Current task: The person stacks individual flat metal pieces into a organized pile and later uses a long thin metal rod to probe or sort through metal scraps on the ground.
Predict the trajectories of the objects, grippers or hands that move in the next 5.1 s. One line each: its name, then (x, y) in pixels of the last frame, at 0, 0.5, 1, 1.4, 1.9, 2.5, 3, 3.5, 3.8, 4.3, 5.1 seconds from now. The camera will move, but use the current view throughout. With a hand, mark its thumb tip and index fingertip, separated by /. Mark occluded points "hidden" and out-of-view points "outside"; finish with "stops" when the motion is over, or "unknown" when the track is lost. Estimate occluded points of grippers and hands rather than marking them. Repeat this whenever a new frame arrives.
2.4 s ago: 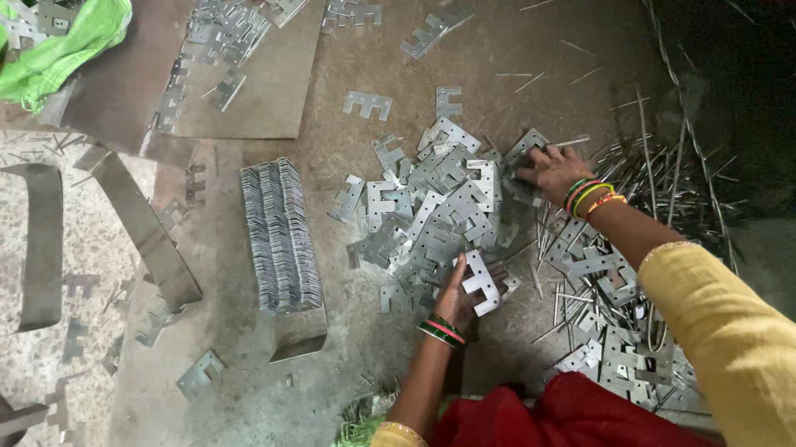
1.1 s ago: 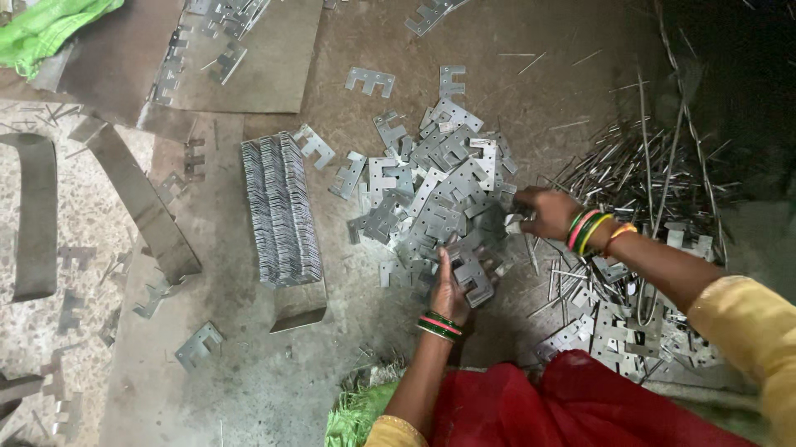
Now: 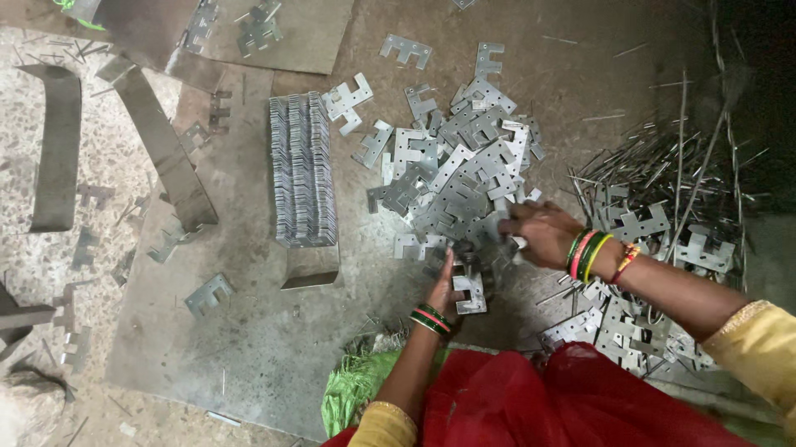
stack of E-shaped metal plates: (469, 291) (456, 287) (468, 288) (468, 303) (458, 288) (429, 290) (425, 292) (432, 299) (441, 288) (442, 287) (453, 284)
left hand: (447, 252)/(465, 256) (447, 266)/(458, 264) (446, 267)/(459, 262) (444, 267)/(464, 270) (424, 258)/(462, 266) (399, 266)/(429, 262) (402, 270)/(417, 264) (408, 266)/(441, 273) (403, 262)/(442, 262) (410, 263)/(446, 262) (447, 272)/(450, 263)
right hand: (530, 250)/(507, 227) (507, 247)/(488, 221) (510, 259)/(511, 240) (515, 244)/(520, 219) (499, 258)/(483, 247) (457, 237)/(452, 214) (471, 251)/(444, 240) (499, 186)/(481, 169) (495, 237)/(484, 227) (519, 207)/(532, 181) (527, 202)/(512, 174)

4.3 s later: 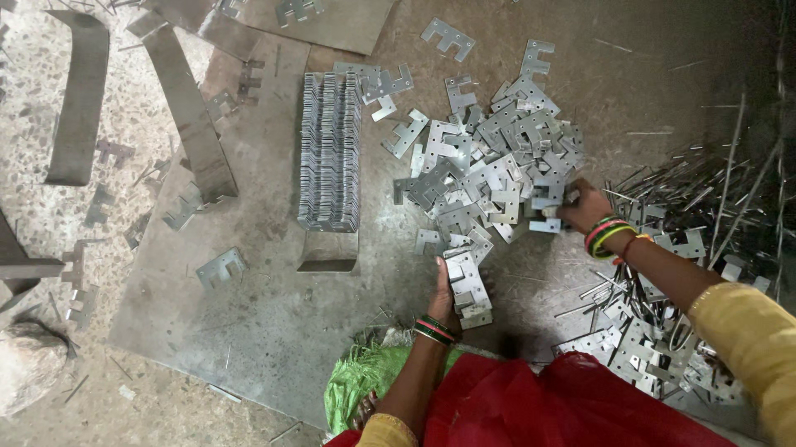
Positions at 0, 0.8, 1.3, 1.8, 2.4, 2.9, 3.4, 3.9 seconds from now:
left hand: (437, 259)/(473, 261) (476, 273)/(477, 263) (475, 264)/(480, 259) (447, 262)/(463, 255) (451, 266)/(462, 259) (453, 270)/(463, 266) (458, 271)/(471, 269) (445, 269)/(470, 269)
right hand: (554, 211)/(569, 186) (564, 208)/(552, 177) (516, 201)/(502, 182) (507, 237)/(499, 209) (511, 247)/(494, 225) (527, 214)/(526, 185) (550, 255)/(550, 230) (546, 290)/(534, 254)

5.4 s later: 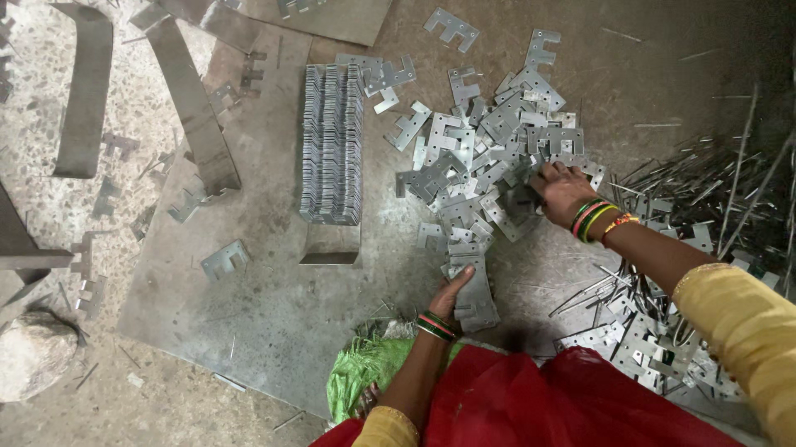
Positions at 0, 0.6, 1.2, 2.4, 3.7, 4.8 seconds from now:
stack of E-shaped metal plates: (473, 293) (472, 283) (478, 286) (509, 275) (502, 261) (494, 267)
left hand: (468, 267)/(478, 265) (453, 262)/(475, 262) (456, 259)/(478, 259) (501, 252)/(515, 254) (501, 247)/(508, 241) (477, 240)/(491, 236)
right hand: (549, 204)/(529, 183) (509, 227)/(513, 203) (572, 191)/(570, 162) (610, 191)/(623, 169) (591, 155)/(613, 135) (562, 231)/(570, 204)

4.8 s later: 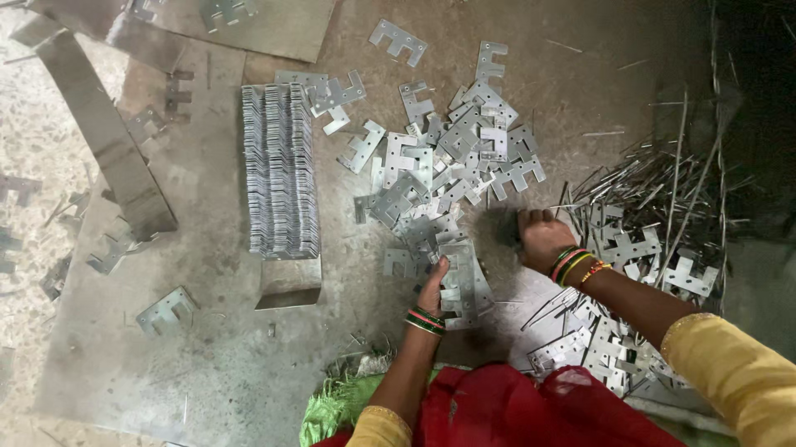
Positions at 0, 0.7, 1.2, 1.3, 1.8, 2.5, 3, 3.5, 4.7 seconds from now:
stack of E-shaped metal plates: (461, 284) (457, 271) (451, 265) (448, 266) (444, 270) (441, 279) (442, 278) (433, 284) (438, 297)
left hand: (442, 260)/(454, 252) (451, 263)/(462, 261) (440, 250)/(449, 246) (440, 251)/(450, 247) (432, 250)/(439, 246) (430, 262)/(443, 258) (430, 257)/(439, 254) (429, 270)/(435, 260) (386, 275)/(401, 251)
right hand: (524, 243)/(527, 215) (506, 149)/(513, 123) (532, 230)/(527, 205) (528, 225)/(515, 197) (532, 245)/(531, 218) (507, 227)/(521, 203) (529, 241)/(534, 225) (477, 276)/(461, 260) (452, 318)/(461, 263)

